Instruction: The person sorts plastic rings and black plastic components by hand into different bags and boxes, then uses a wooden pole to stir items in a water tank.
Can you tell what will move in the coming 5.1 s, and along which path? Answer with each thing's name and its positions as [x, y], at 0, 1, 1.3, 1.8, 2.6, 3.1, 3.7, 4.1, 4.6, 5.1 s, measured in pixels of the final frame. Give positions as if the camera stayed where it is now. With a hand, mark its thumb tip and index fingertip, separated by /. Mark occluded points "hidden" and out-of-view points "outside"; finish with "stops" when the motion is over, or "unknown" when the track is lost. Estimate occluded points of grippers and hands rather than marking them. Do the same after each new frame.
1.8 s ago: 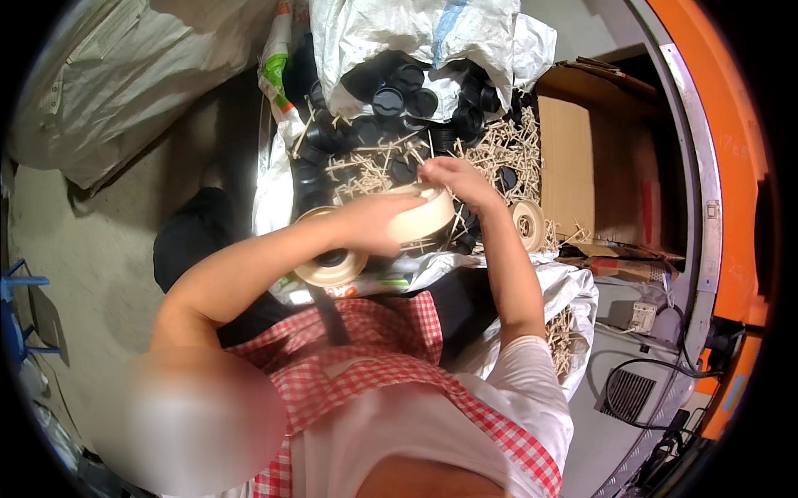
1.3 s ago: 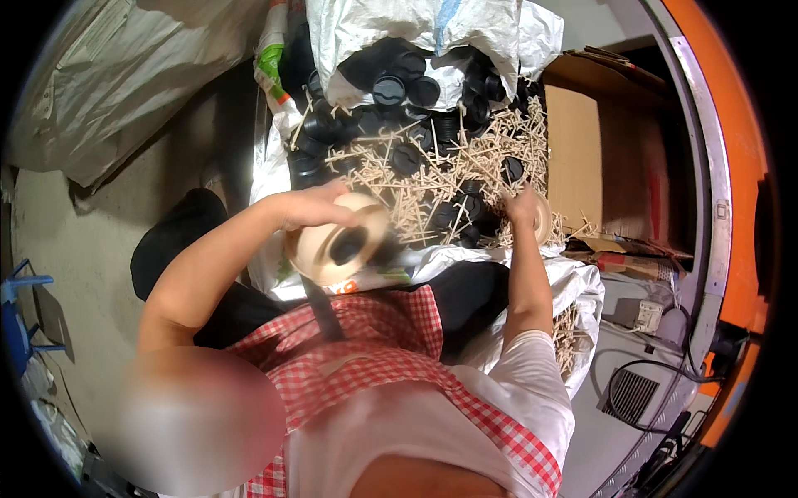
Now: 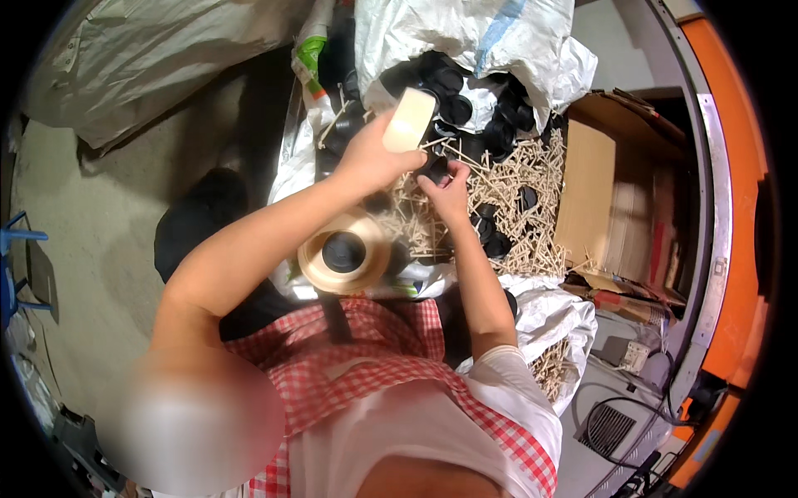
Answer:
beige plastic ring: [409, 121] [422, 145] [386, 239] [325, 261] hidden hidden hidden hidden hidden hidden
stack of beige plastic rings: [342, 279] [342, 279] [342, 279] [398, 288] hidden hidden hidden hidden hidden hidden
beige plastic ring: hidden [633, 256] [633, 256] [633, 256] [633, 256] [433, 176] [389, 186] [393, 224] [431, 228] [377, 213]
black plastic cap: [435, 169] [394, 211] [382, 223] [303, 232] hidden hidden hidden hidden hidden hidden
black plastic cap: hidden hidden hidden hidden hidden hidden hidden hidden [403, 197] [393, 222]
left hand: [424, 160]/[405, 119] [421, 179]/[419, 137] [373, 177]/[371, 162] [338, 292]/[320, 234] unknown
right hand: [416, 180]/[440, 160] [421, 195]/[414, 204] [394, 220]/[391, 207] [374, 208]/[351, 212] unknown

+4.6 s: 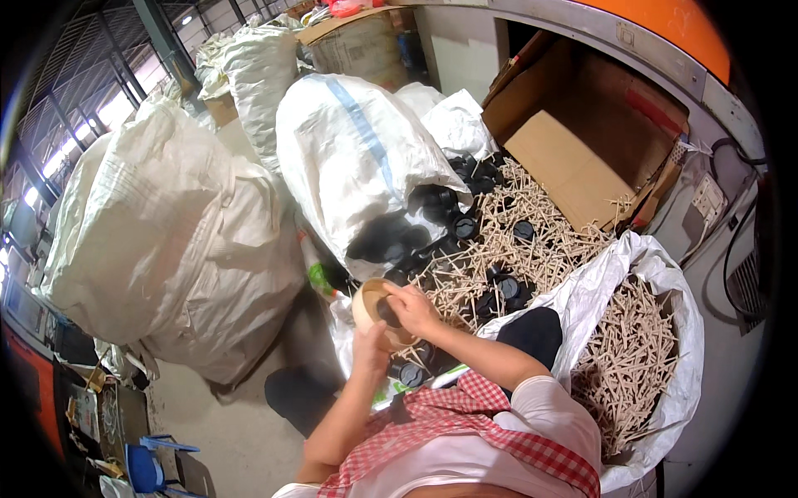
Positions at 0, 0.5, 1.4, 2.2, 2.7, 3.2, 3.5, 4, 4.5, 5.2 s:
beige plastic ring: [383, 314] [391, 331] [251, 322] [90, 343] [46, 353] hidden [16, 297] hidden hidden hidden
black plastic cap: [389, 311] [400, 329] hidden hidden [62, 344] [39, 337] [29, 333] hidden hidden hidden
left hand: [383, 323]/[378, 306] [384, 313]/[392, 318] [224, 333]/[244, 320] [71, 347]/[72, 334] [40, 350]/[48, 346] [17, 294]/[18, 296] [18, 293]/[19, 297] unknown
right hand: [391, 298]/[388, 290] [405, 350]/[389, 334] [225, 318]/[249, 309] [107, 353]/[129, 341] [55, 351]/[70, 342] [13, 281]/[32, 299] [18, 284]/[30, 297] unknown

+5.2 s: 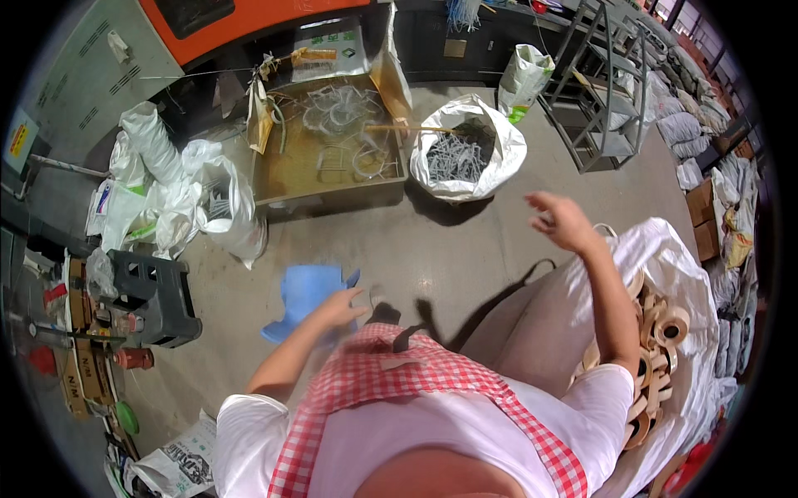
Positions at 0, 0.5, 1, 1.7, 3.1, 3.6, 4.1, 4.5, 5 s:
small blue plastic chair: [309, 301] [314, 286] [303, 305] stops
wooden pole: [411, 128] [411, 128] [411, 128] [434, 147] [317, 95] [316, 104] [344, 116] [391, 124] [386, 107]
left hand: [366, 310]/[361, 287] [321, 229]/[313, 222] [292, 297]/[287, 303] [286, 262]/[284, 271] [296, 281]/[296, 287] [296, 270]/[293, 270] [294, 263]/[294, 265] [297, 256]/[301, 259] [290, 229]/[290, 235]
right hand: [534, 221]/[530, 198] [428, 188]/[432, 184] [389, 145]/[402, 148] [428, 154]/[433, 159] [356, 107]/[353, 106] [342, 103]/[343, 105] [387, 107]/[385, 109] [426, 116]/[420, 116] [401, 108]/[406, 109]

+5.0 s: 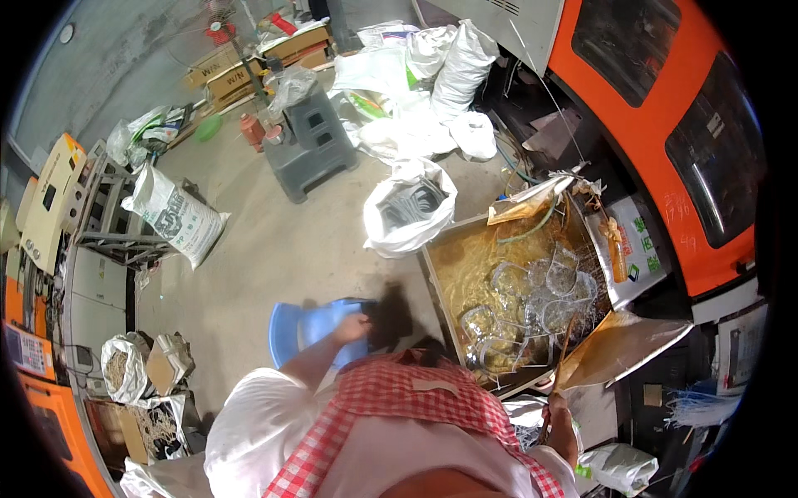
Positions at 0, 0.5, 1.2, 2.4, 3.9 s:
wooden pole: [557, 371] [536, 387] [480, 417] outside [506, 448]
left hand: [372, 328]/[369, 325] [343, 345]/[341, 347] [352, 334]/[351, 327] [403, 399]/[396, 399] [468, 459]/[470, 453]
right hand: [553, 393]/[550, 401] [525, 410]/[526, 403] [460, 453]/[473, 437] outside outside

